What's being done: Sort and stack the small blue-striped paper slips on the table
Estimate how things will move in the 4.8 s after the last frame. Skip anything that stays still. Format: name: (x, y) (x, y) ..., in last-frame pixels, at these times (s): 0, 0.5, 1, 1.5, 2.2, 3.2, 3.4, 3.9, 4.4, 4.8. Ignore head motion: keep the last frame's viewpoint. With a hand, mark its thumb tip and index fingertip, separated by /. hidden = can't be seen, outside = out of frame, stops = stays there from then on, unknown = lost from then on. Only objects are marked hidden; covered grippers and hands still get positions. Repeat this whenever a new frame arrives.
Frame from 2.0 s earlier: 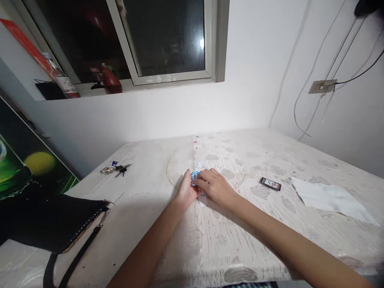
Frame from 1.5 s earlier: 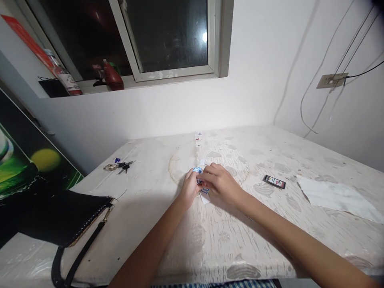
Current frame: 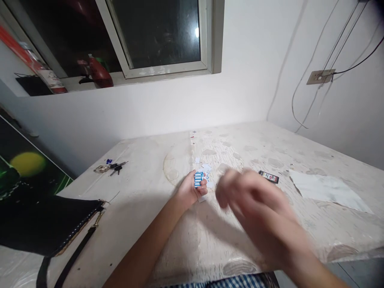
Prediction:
stack of blue-striped paper slips: (197, 178) (195, 175) (190, 172) (191, 172) (190, 172) (182, 169) (180, 168) (191, 173) (201, 178) (199, 178)
small black packet with label: (269, 177) (269, 177) (269, 177) (265, 171) (253, 201) (272, 188) stops

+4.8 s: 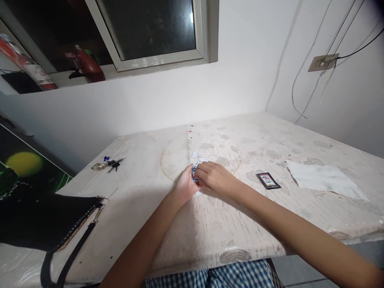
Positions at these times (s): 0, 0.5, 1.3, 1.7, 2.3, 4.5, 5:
stack of blue-striped paper slips: (196, 173) (196, 176) (198, 178) (195, 175) (178, 166) hidden hidden
small black packet with label: (268, 181) (268, 181) (268, 181) (268, 181) (268, 181) (230, 190) (226, 191)
left hand: (195, 166)/(196, 169) (198, 169)/(199, 168) (201, 170)/(203, 171) (198, 166)/(200, 170) (177, 161)/(180, 160) unknown
right hand: (202, 180)/(201, 181) (203, 172)/(199, 174) (200, 171)/(193, 173) (202, 168)/(198, 163) (197, 192)/(199, 190) (228, 204)/(227, 168) (228, 200)/(225, 169)

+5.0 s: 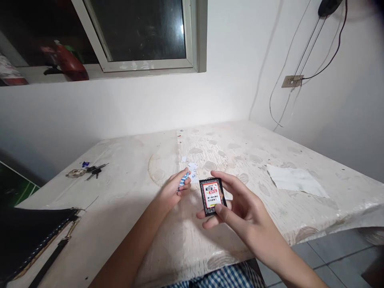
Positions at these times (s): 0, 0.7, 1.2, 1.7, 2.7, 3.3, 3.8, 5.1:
stack of blue-striped paper slips: hidden (179, 178) (166, 173) (171, 176) (181, 179) (187, 187) (181, 179) (175, 176)
small black packet with label: (212, 196) (235, 191) (246, 188) stops
blue-striped paper slip: (225, 204) (225, 204) (225, 204) (221, 201) (200, 186) (187, 183) hidden hidden
right hand: (215, 205)/(212, 174) (235, 190)/(232, 174) (249, 181)/(250, 169) (231, 200)/(224, 200) (204, 185)/(195, 185) (188, 182)/(189, 181) (199, 164)/(196, 161) (194, 172)/(193, 175)

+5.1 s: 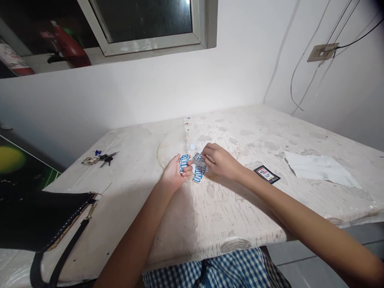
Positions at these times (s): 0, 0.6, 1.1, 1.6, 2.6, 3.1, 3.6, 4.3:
stack of blue-striped paper slips: (184, 162) (197, 173) (182, 161) (183, 162) (187, 163) (198, 170) (195, 167) (182, 162)
blue-striped paper slip: hidden hidden hidden (196, 172) (199, 153) (199, 162) hidden hidden
left hand: (183, 155)/(189, 157) (201, 159)/(203, 165) (182, 153)/(184, 154) (183, 154)/(185, 155) (187, 155)/(191, 156) (201, 162)/(204, 161) (196, 158)/(200, 161) (183, 156)/(185, 155)
right hand: (204, 158)/(202, 161) (198, 174)/(203, 174) (211, 174)/(209, 173) (196, 178)/(200, 177) (204, 149)/(203, 152) (202, 159)/(195, 157) (204, 156)/(200, 147) (206, 165)/(204, 170)

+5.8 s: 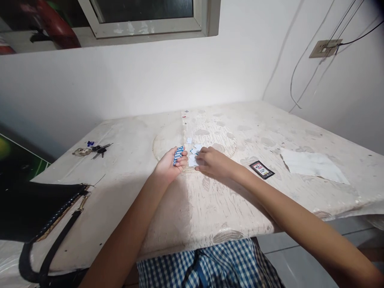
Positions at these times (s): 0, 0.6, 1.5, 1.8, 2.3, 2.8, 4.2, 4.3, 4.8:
stack of blue-striped paper slips: (178, 155) (179, 157) (196, 173) (180, 156) (184, 158) (195, 170) (193, 170) (193, 169) (164, 148)
left hand: (181, 149)/(182, 149) (181, 150)/(183, 150) (203, 159)/(202, 166) (181, 147)/(185, 149) (183, 149)/(188, 152) (199, 154)/(202, 162) (197, 155)/(201, 160) (198, 154)/(199, 159) (166, 143)/(167, 142)
right hand: (198, 167)/(200, 165) (204, 153)/(203, 156) (200, 161)/(199, 163) (205, 169)/(203, 163) (209, 151)/(212, 156) (196, 159)/(201, 165) (196, 159)/(197, 163) (195, 159)/(195, 160) (186, 171)/(179, 163)

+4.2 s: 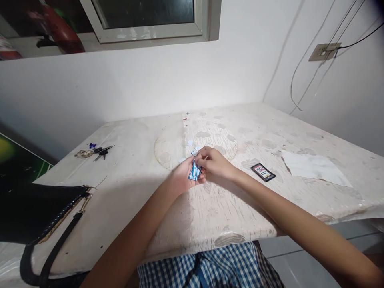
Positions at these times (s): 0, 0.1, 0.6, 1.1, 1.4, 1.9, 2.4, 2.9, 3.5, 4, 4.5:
stack of blue-striped paper slips: (194, 172) (194, 171) (166, 150) (186, 163) (192, 172) (193, 175) (176, 156) (174, 156) (190, 169) (190, 166) (177, 158)
blue-striped paper slip: (182, 160) (182, 160) (181, 163) (198, 149) (195, 164) hidden hidden hidden hidden hidden hidden
blue-striped paper slip: hidden hidden hidden hidden hidden hidden (195, 154) (195, 154) (191, 161) hidden hidden
left hand: (198, 157)/(202, 163) (199, 156)/(200, 162) (168, 145)/(168, 144) (187, 150)/(193, 155) (197, 152)/(202, 163) (201, 157)/(199, 165) (177, 148)/(181, 149) (175, 147)/(178, 149) (193, 155)/(197, 157) (194, 156)/(195, 159) (178, 150)/(180, 150)
right hand: (198, 161)/(198, 166) (196, 161)/(196, 162) (187, 173)/(180, 165) (202, 144)/(203, 135) (197, 166)/(191, 154) (198, 168)/(193, 167) (199, 157)/(195, 152) (202, 154)/(192, 148) (193, 155)/(189, 153) (198, 154)/(193, 141) (200, 156)/(198, 153)

